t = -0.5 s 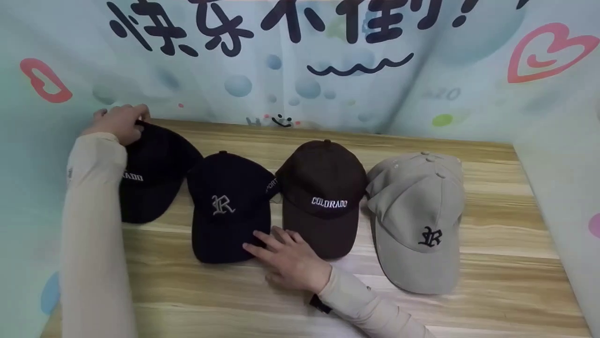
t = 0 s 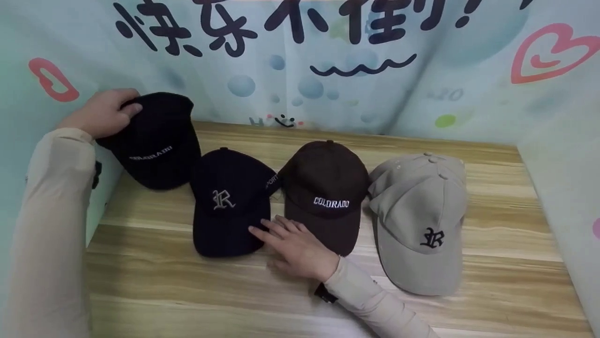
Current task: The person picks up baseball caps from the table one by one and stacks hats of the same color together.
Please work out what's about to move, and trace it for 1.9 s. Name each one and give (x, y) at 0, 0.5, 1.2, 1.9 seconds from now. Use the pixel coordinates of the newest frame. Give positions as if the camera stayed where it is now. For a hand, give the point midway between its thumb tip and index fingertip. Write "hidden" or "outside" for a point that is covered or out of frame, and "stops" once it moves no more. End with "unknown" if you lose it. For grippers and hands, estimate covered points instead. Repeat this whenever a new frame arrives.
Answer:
black COLORADO baseball cap: (153, 141) (145, 137) (223, 204) (228, 212)
left hand: (140, 99) (144, 95) (228, 151) (248, 179)
right hand: (259, 239) (279, 219) (305, 210) (311, 213)

